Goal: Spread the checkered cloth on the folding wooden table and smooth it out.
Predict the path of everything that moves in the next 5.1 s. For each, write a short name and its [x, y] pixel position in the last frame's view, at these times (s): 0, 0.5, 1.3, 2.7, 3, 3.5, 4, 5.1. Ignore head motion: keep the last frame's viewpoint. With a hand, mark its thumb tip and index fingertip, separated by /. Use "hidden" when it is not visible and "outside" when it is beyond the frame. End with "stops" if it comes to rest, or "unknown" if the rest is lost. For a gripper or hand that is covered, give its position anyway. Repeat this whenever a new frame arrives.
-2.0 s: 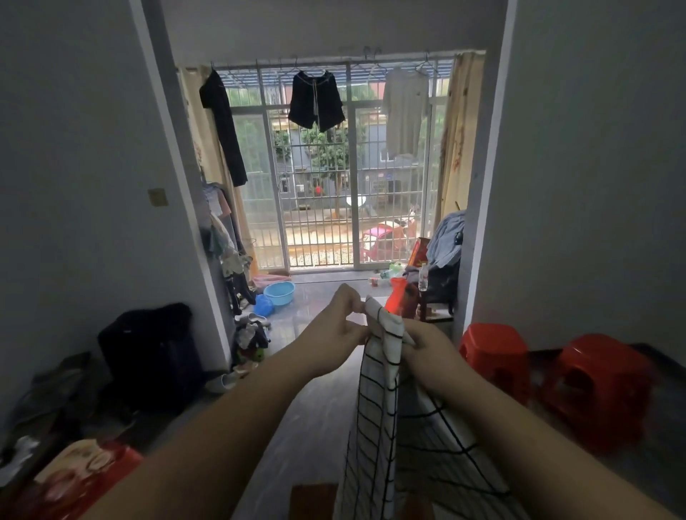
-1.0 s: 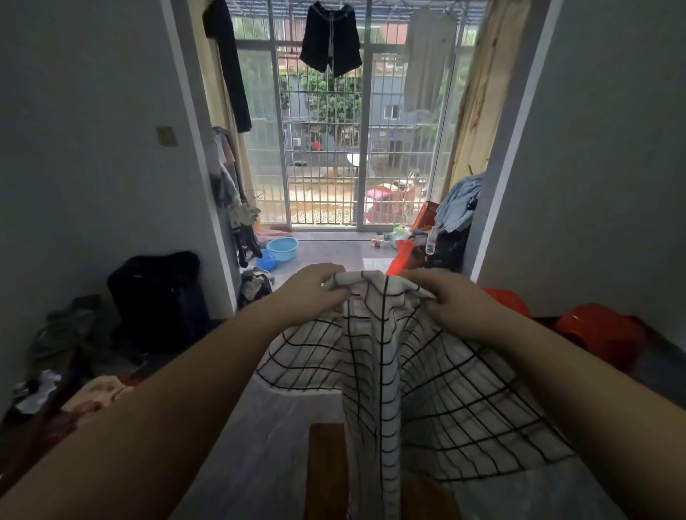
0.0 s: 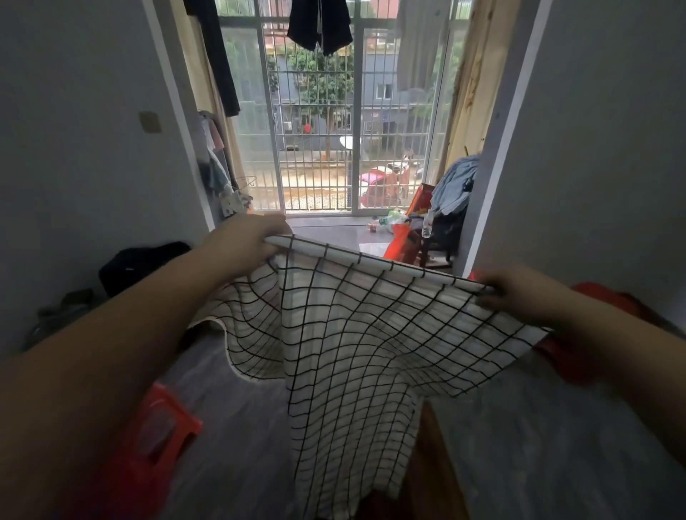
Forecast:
white checkered cloth: [359, 359] [375, 339] [375, 281] [393, 343] [379, 399] [391, 475] [408, 517] outside
left hand: [283, 246]/[292, 238] [288, 248]/[292, 247] [299, 161]/[308, 157] [286, 342]/[301, 333] [303, 406]/[304, 394] outside outside outside
right hand: [475, 301]/[475, 297] [478, 220]/[474, 215] [481, 176]/[479, 164] [492, 350]/[480, 346] [501, 417]/[485, 409] outside outside outside

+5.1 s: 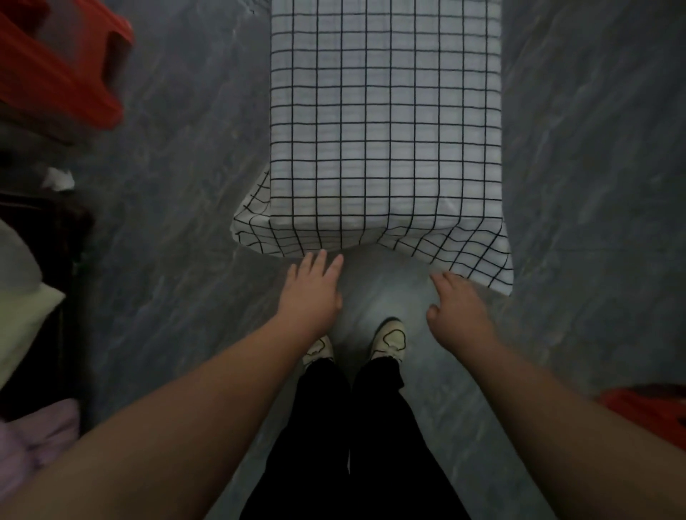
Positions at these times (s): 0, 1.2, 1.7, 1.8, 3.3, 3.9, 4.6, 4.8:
white checkered cloth: [386, 113] [414, 98] [402, 117] [398, 118] [393, 99] [393, 99] [362, 106] [352, 118]
left hand: [337, 285]/[337, 250] [488, 235]/[511, 190] [493, 227]/[502, 199] [491, 227]/[499, 199] [466, 208]/[471, 168] [332, 231]/[316, 199] [248, 233]/[246, 231] [222, 247]/[224, 248]
right hand: [433, 304]/[437, 271] [531, 243]/[525, 243] [518, 230]/[509, 234] [518, 232]/[509, 239] [494, 231]/[509, 188] [389, 237]/[378, 211] [289, 215]/[287, 197] [297, 223]/[288, 199]

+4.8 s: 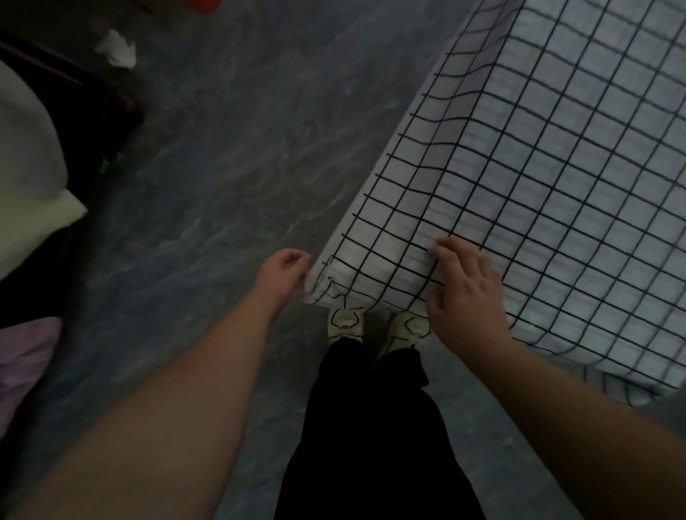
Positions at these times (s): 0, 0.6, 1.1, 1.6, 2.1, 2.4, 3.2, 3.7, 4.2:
white checkered cloth: [568, 177] [546, 188] [564, 186] [620, 163] [668, 141] stops
left hand: [308, 255]/[310, 258] [318, 295]/[318, 290] [381, 278]/[391, 235] [393, 250]/[400, 200] [439, 247]/[454, 213] [454, 238]/[462, 196] [473, 224]/[491, 191] [595, 188]/[623, 153] [512, 150]/[529, 114]
right hand: [434, 289]/[435, 250] [434, 289]/[435, 247] [434, 293]/[434, 249] [448, 299]/[436, 250] [516, 301]/[525, 261] [596, 301]/[607, 265] [671, 312]/[675, 278] [633, 206]/[636, 163] outside

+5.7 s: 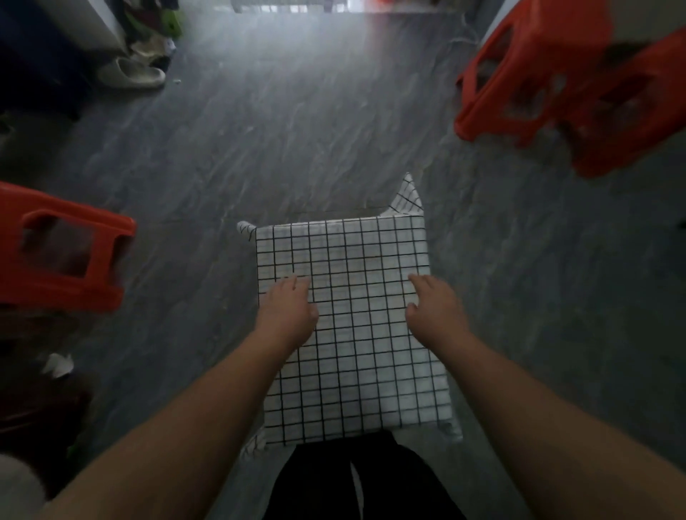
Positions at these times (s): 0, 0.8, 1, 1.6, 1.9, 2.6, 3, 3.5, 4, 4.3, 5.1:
white checkered cloth: [350, 322] [350, 322] [350, 322] [350, 322] [350, 322] [350, 322] [350, 322] [350, 322] [350, 322] [350, 322] [339, 298]
left hand: [311, 303]/[305, 276] outside outside outside outside outside outside outside [243, 60]/[232, 106] [240, 125]/[225, 158] [261, 228]/[251, 241]
right hand: [412, 304]/[414, 275] outside outside outside outside outside outside outside outside/[155, 18] [168, 62]/[155, 101] [259, 224]/[255, 238]

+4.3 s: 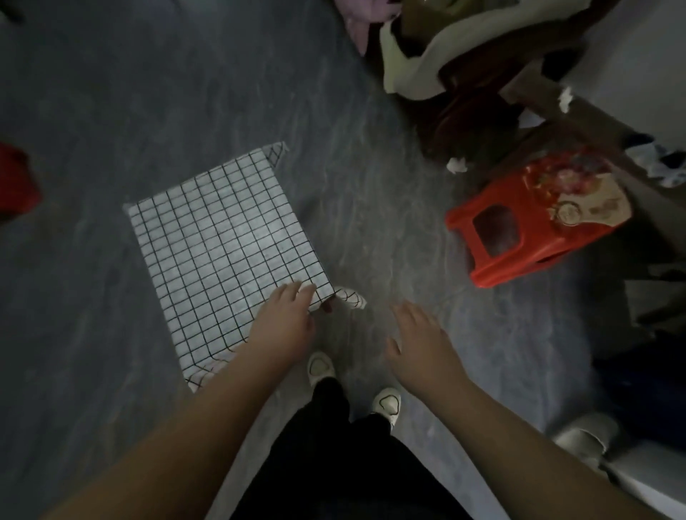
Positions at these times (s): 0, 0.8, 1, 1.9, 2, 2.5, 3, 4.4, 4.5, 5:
white checkered cloth: [228, 257] [239, 262] [239, 267] [226, 259] [226, 259] [229, 269] [219, 283] [241, 256] [241, 252] [235, 249]
left hand: [311, 314]/[311, 281] [330, 297]/[334, 283] [330, 299]/[331, 287] [241, 351]/[226, 328] [217, 366]/[196, 349] [204, 399]/[199, 399] [185, 419]/[188, 412] [196, 369]/[193, 368] [199, 368]/[195, 366] [185, 364]/[184, 352]
right hand: [388, 336]/[393, 305] [333, 300]/[336, 290] [339, 299]/[338, 301] [266, 331]/[253, 318] [244, 342]/[232, 328] [199, 365]/[183, 360] [206, 366]/[187, 361] [209, 370]/[189, 360] [202, 369]/[188, 361] [204, 340]/[193, 337]

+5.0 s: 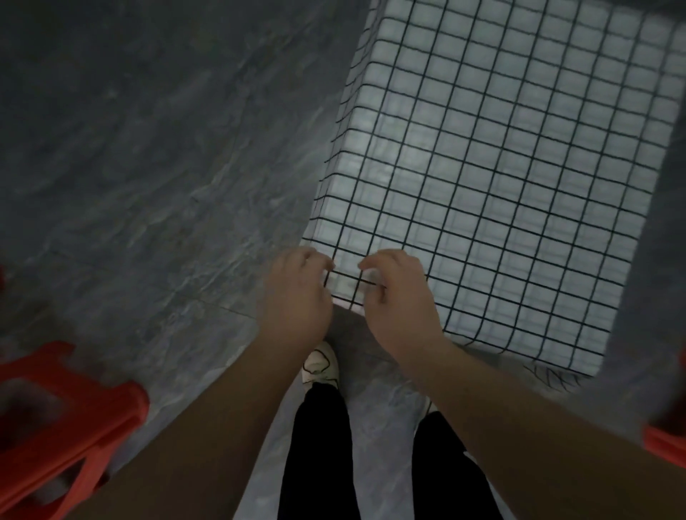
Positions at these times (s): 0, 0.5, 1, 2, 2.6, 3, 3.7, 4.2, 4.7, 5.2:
left hand: [316, 290]/[327, 269] [393, 307]/[389, 284] [414, 296]/[428, 275] [400, 182]/[412, 155] [472, 91]/[485, 55] [462, 42]/[471, 2] [422, 8]/outside outside unknown
right hand: [376, 287]/[362, 266] [491, 331]/[490, 306] [493, 312]/[488, 283] [574, 212]/[574, 187] [551, 115]/[554, 84] [593, 65]/[601, 39] [647, 62]/[670, 36] outside unknown

